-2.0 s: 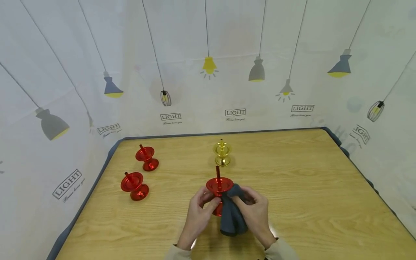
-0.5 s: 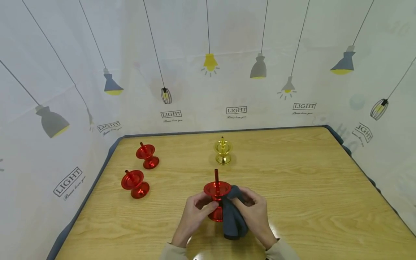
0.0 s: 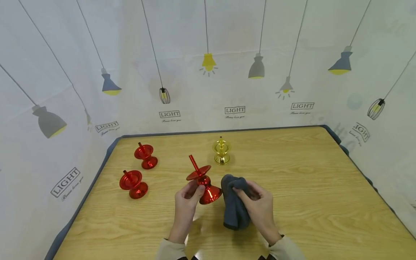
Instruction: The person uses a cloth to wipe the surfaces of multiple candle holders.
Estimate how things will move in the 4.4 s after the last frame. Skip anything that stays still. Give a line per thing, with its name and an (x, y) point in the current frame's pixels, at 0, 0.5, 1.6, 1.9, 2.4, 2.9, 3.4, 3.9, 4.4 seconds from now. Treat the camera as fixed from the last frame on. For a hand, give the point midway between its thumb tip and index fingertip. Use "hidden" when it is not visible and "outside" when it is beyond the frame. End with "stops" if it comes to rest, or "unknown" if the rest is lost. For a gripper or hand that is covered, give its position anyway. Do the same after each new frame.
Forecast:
red candle holder: (203, 182) (197, 176) (189, 155) stops
red candle holder: (133, 184) (133, 184) (133, 184) (133, 184) (133, 184) (133, 184) (133, 184) (148, 181) (211, 188)
dark grey and blue cloth: (235, 202) (237, 204) (253, 210) (252, 209) (247, 209) (240, 213) (239, 212) (238, 212) (247, 197)
left hand: (205, 180) (199, 174) (190, 154) (189, 154) (180, 159) (147, 185) (139, 179) (155, 175) (215, 183)
right hand: (234, 182) (237, 183) (251, 187) (250, 187) (245, 187) (238, 190) (235, 189) (236, 190) (248, 182)

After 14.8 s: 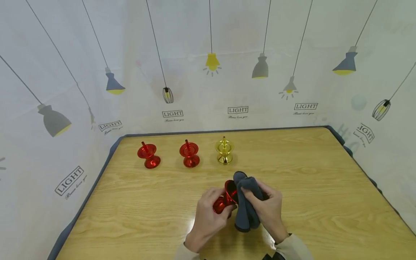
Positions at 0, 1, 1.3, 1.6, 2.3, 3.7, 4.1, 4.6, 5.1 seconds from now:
right hand: (244, 181) (239, 189) stops

